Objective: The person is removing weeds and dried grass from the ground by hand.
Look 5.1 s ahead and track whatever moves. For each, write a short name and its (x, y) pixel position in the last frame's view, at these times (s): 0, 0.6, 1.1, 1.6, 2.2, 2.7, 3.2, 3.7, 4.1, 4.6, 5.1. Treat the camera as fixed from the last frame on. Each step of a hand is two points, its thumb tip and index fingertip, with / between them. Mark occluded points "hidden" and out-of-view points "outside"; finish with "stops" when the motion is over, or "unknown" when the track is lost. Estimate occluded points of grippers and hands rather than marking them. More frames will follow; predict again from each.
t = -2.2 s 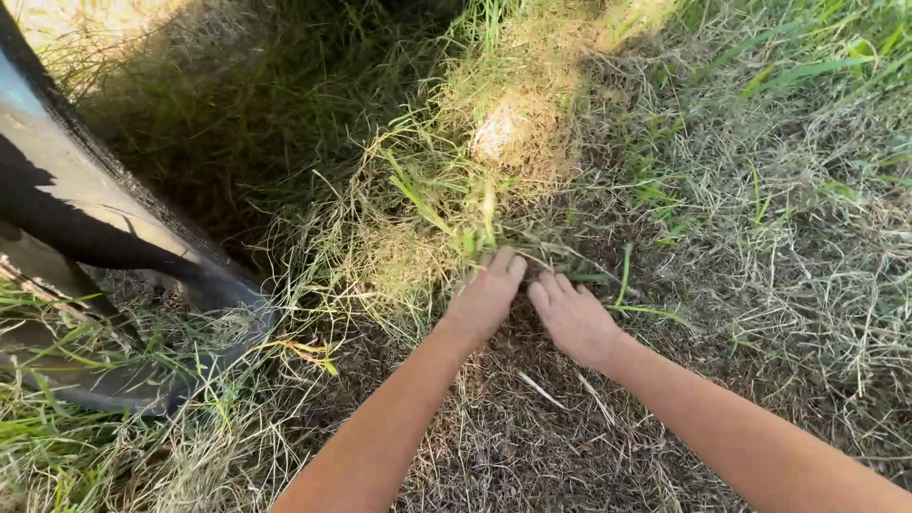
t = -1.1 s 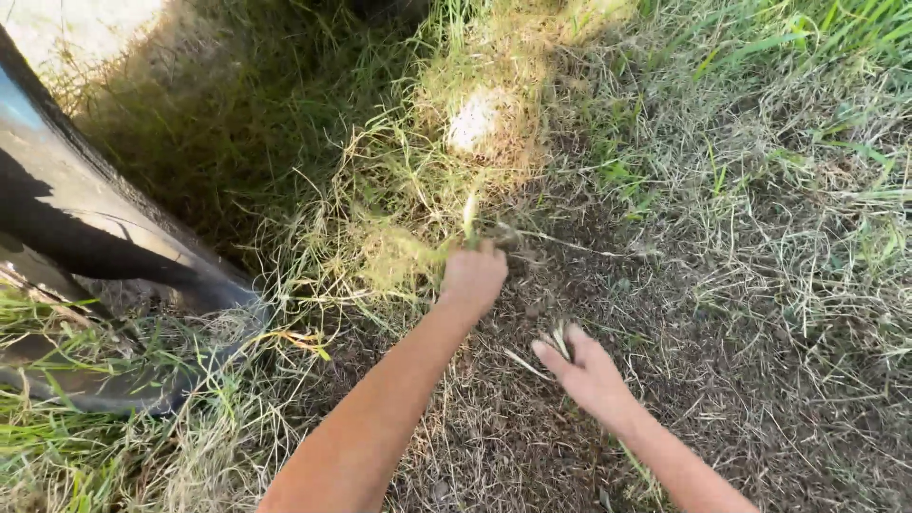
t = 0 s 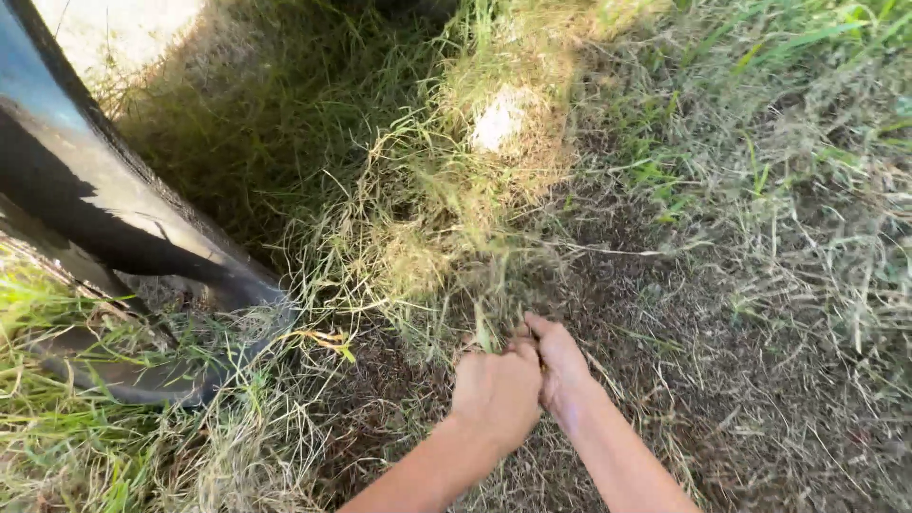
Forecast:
bunch of green and dry grass: (489, 325) (465, 362) (367, 468) (482, 369) (479, 306) (477, 314) (479, 314) (514, 281) (536, 293) (528, 290) (518, 341)
left hand: (517, 388)/(512, 353) (457, 392)/(452, 381) (364, 511)/(351, 461) (487, 397)/(474, 390) (490, 362)/(493, 330) (491, 363)/(492, 343) (491, 360)/(486, 352) (540, 301)/(536, 302) (547, 308)/(539, 309) (548, 297)/(538, 297) (526, 361)/(522, 360)
right hand: (530, 316)/(517, 320) (516, 310)/(455, 333) (534, 309)/(553, 280) (506, 315)/(507, 298) (514, 286)/(515, 301) (517, 290)/(522, 313) (546, 287)/(534, 287) (539, 285)/(537, 288) (566, 290)/(558, 295) (564, 285)/(551, 286) (564, 351)/(541, 348)

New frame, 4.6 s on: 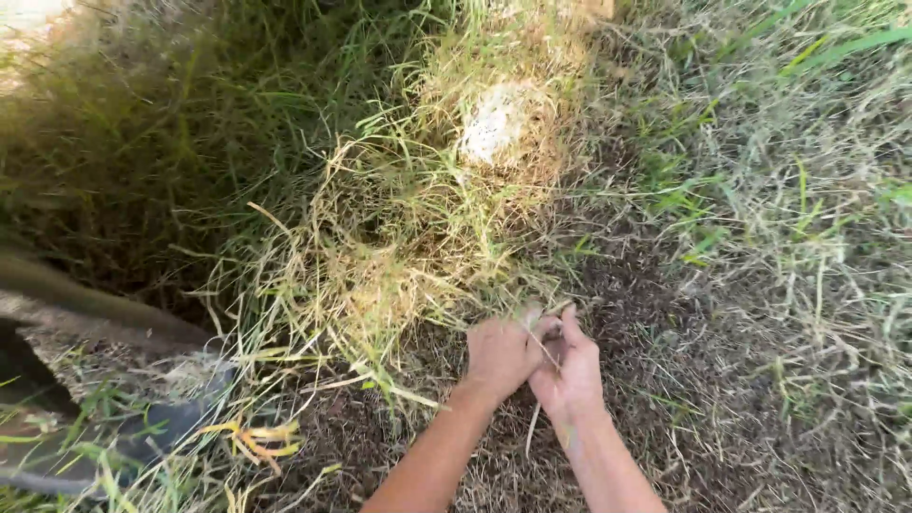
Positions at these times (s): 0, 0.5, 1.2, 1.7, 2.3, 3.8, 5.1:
bunch of green and dry grass: (527, 311) (520, 406) (494, 278) (521, 283) (384, 335) outside outside
left hand: (554, 325)/(539, 318) (534, 448)/(527, 441) (523, 310)/(506, 299) (541, 305)/(537, 307) (413, 382)/(416, 394) outside outside
right hand: (573, 306)/(556, 307) (578, 417)/(547, 406) (536, 305)/(530, 287) (570, 256)/(540, 266) (487, 392)/(485, 366) (740, 433)/(733, 477) outside

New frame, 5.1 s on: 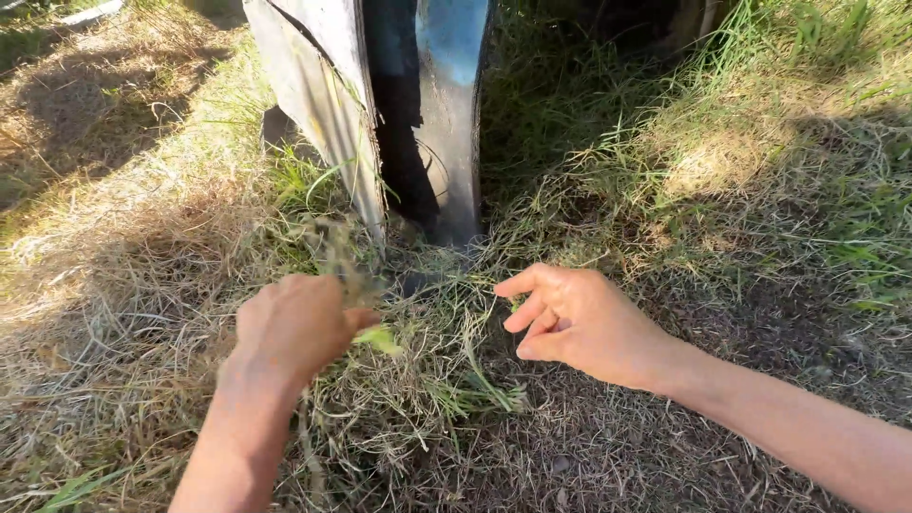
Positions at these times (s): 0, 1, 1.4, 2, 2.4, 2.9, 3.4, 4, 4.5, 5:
tuft of pale dried grass: hidden hidden hidden outside outside outside outside outside (826, 456) (870, 435)
left hand: (382, 326)/(353, 315) outside outside outside outside outside outside outside (775, 453)/(797, 469) (829, 444)/(832, 444)
right hand: (521, 349)/(496, 290) outside outside outside outside outside outside outside outside outside

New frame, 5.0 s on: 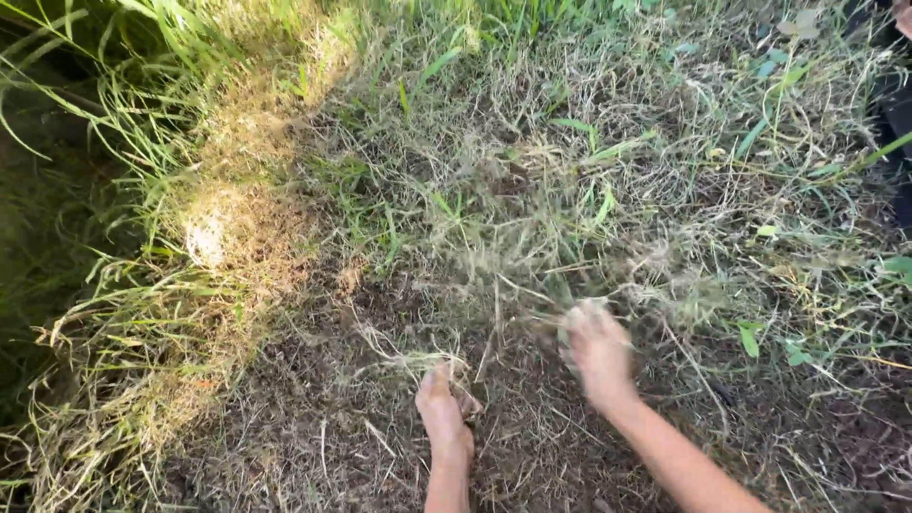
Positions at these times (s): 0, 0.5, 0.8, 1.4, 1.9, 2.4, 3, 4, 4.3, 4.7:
tuft of pale dried grass: (428, 366) (552, 338) (590, 346) (551, 335) (554, 340) (551, 338) stops
bunch of green weeds and stems: hidden hidden (696, 302) (658, 286) (709, 452) (679, 312) (767, 337) (810, 326) (845, 381) (887, 394)
left hand: (441, 373)/(449, 366) (589, 354)/(568, 324) (616, 338)/(597, 327) (556, 354)/(527, 343) (560, 339)/(538, 331) (558, 343)/(532, 335) (559, 338)/(530, 330) stops
right hand: (586, 308)/(575, 312) (716, 377)/(738, 367) (696, 346)/(693, 317) (668, 287)/(659, 281) (703, 476)/(698, 474) (709, 315)/(707, 303) (808, 329)/(810, 341) (784, 344)/(823, 343) (886, 356)/(867, 365) outside/(909, 385)

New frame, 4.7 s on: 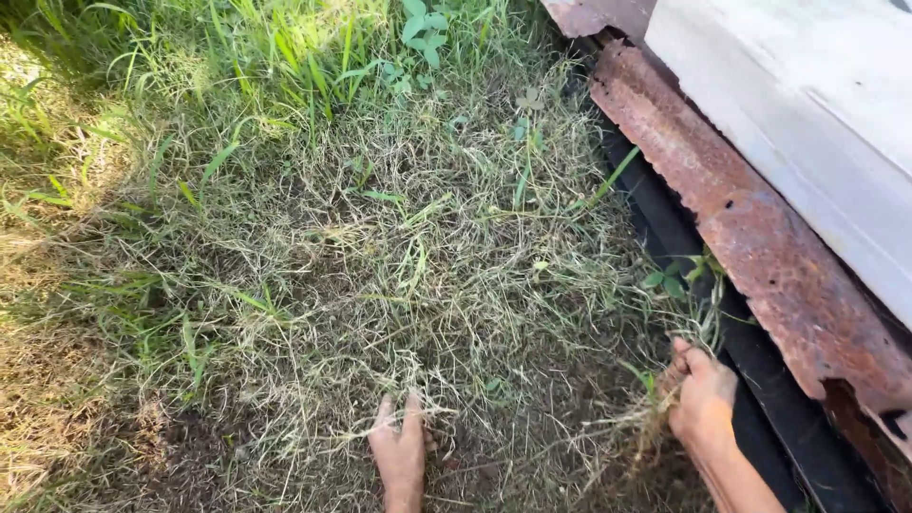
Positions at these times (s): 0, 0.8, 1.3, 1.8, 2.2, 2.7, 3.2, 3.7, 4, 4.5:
bunch of green weeds and stems: (670, 363) (503, 319) (554, 296) (716, 415) (498, 337) (511, 327) (467, 347) (501, 306) (500, 296) (553, 310)
left hand: (415, 397)/(392, 392) (428, 398)/(408, 389) (424, 391)/(403, 385) (411, 393)/(404, 388) (420, 394)/(421, 399) (421, 398)/(424, 393) (423, 396)/(415, 388) (421, 397)/(408, 387) (419, 392)/(417, 388) (419, 392)/(409, 389)
right hand: (685, 350)/(679, 352) (531, 333)/(508, 313) (569, 273)/(565, 283) (680, 392)/(676, 398) (506, 358)/(506, 303) (512, 345)/(503, 325) (505, 352)/(480, 336) (493, 313)/(493, 324) (506, 301)/(505, 317) (558, 287)/(546, 297)

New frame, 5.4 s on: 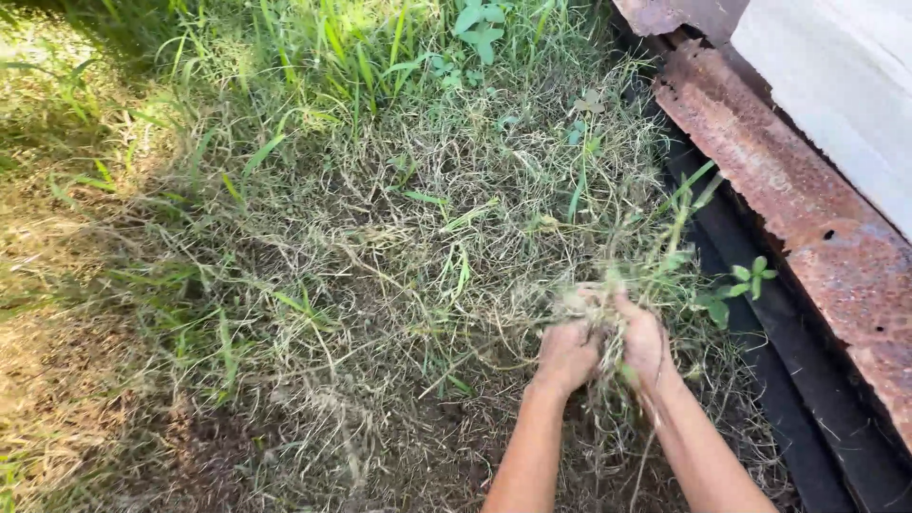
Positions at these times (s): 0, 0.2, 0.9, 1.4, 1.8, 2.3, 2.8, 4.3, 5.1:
tuft of pale dried grass: (577, 306) (584, 314) (581, 316) (583, 417) (543, 387) (379, 466) outside hidden hidden
bunch of green weeds and stems: (620, 313) (630, 318) (630, 319) (640, 403) (609, 370) (421, 429) outside hidden hidden
left hand: (598, 339)/(599, 334) (592, 338)/(602, 327) (600, 343)/(604, 325) (600, 454)/(601, 433) (596, 427)/(577, 377) outside/(396, 469) outside outside outside
right hand: (616, 292)/(591, 295) (615, 318)/(606, 319) (626, 315)/(621, 305) (623, 385)/(623, 392) (607, 354)/(572, 360) (556, 430)/(538, 407) outside/(396, 507) outside outside

